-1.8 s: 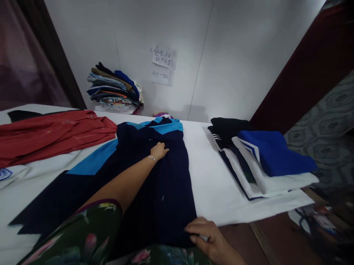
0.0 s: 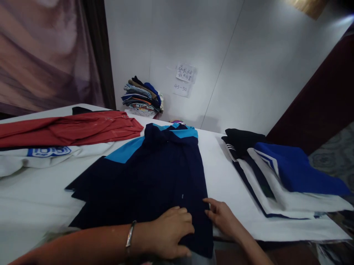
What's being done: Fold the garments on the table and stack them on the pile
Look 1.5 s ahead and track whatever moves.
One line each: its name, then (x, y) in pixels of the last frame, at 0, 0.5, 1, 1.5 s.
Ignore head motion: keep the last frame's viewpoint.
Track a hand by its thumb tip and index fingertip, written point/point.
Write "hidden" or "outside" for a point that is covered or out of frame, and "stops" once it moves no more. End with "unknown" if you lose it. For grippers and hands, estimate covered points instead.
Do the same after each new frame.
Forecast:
navy and light blue hooded jacket: (155, 180) (155, 181) (153, 176) (160, 173)
right hand: (205, 209)/(201, 199) (183, 173)/(184, 161) (179, 173)/(182, 165) (200, 157)/(192, 156)

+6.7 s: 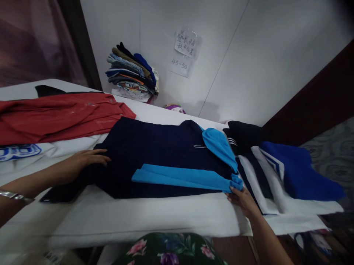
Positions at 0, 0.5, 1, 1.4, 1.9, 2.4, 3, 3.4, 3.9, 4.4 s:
navy and light blue hooded jacket: (163, 158) (169, 156) (166, 155) (171, 157) (172, 159) (171, 155) (172, 159) (173, 159) (172, 160) (171, 157)
right hand: (230, 190)/(232, 185) (212, 150)/(216, 144) (261, 139)/(265, 135) (238, 144)/(239, 135) (219, 182)/(216, 178) (215, 169)/(214, 167) (210, 190)/(203, 183) (213, 191)/(207, 185) (211, 190)/(208, 181) (203, 176)/(196, 169)

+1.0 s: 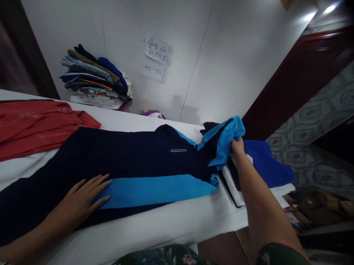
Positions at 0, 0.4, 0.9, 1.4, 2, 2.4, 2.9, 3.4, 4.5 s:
left hand: (106, 197)/(113, 183) (101, 189)/(106, 179) (97, 177)/(95, 167) (99, 165)/(96, 163) (38, 204)/(32, 199) (10, 204)/(4, 199) (15, 198)/(9, 195) (66, 179)/(61, 172) (61, 174)/(35, 174)
right hand: (231, 137)/(234, 133) (211, 143)/(211, 135) (197, 184)/(195, 181) (194, 172)/(193, 170) (188, 195)/(182, 189) (192, 195)/(185, 190) (189, 194)/(185, 186) (181, 182)/(174, 175) (184, 176)/(186, 168)

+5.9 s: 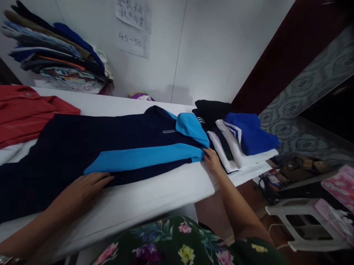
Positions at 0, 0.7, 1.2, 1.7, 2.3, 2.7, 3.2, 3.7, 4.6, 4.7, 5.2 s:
navy and light blue hooded jacket: (136, 146) (138, 148) (134, 149) (132, 152) (132, 152) (135, 154) (139, 157) (136, 153) (135, 152) (137, 152) (139, 154)
right hand: (205, 155)/(201, 149) (208, 154)/(204, 148) (178, 164)/(178, 152) (161, 163)/(159, 150) (170, 140)/(170, 132) (160, 115)/(162, 110) (157, 110)/(160, 110) (191, 118)/(191, 119) (188, 127)/(192, 125) (187, 132)/(190, 129) (193, 130)/(191, 129)

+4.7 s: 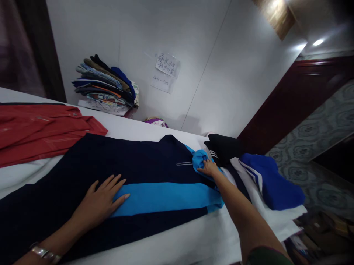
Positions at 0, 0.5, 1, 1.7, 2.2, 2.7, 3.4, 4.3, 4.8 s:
navy and light blue hooded jacket: (147, 180) (147, 182) (146, 185) (149, 188) (148, 188) (149, 189) (151, 191) (152, 198) (151, 195)
left hand: (126, 195)/(126, 180) (126, 196)/(126, 181) (124, 193)/(124, 180) (104, 146)/(111, 141) (97, 154)/(102, 155) (103, 163)/(107, 153) (70, 172)/(75, 173) (64, 189)/(78, 182) (70, 178)/(91, 166)
right hand: (201, 165)/(204, 162) (206, 163)/(204, 162) (177, 141)/(178, 137) (182, 169)/(183, 170) (167, 142)/(171, 133) (173, 136)/(176, 138) (222, 181)/(221, 174) (229, 187)/(228, 183) (247, 207)/(243, 192)

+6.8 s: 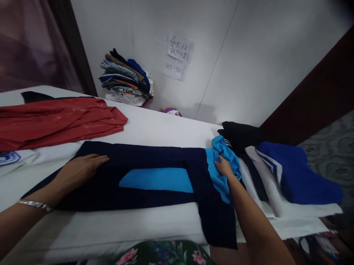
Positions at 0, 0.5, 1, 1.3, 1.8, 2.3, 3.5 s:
left hand: (94, 167)/(109, 160) (92, 168)/(109, 160) (90, 148)/(94, 146) (117, 148)/(107, 150) (125, 147)/(127, 139) (129, 158)/(133, 153) (134, 150)/(133, 143)
right hand: (215, 161)/(217, 156) (191, 158)/(190, 150) (188, 167)/(186, 159) (188, 167)/(184, 161) (186, 167)/(183, 160) (203, 154)/(205, 149) (231, 225)/(232, 209)

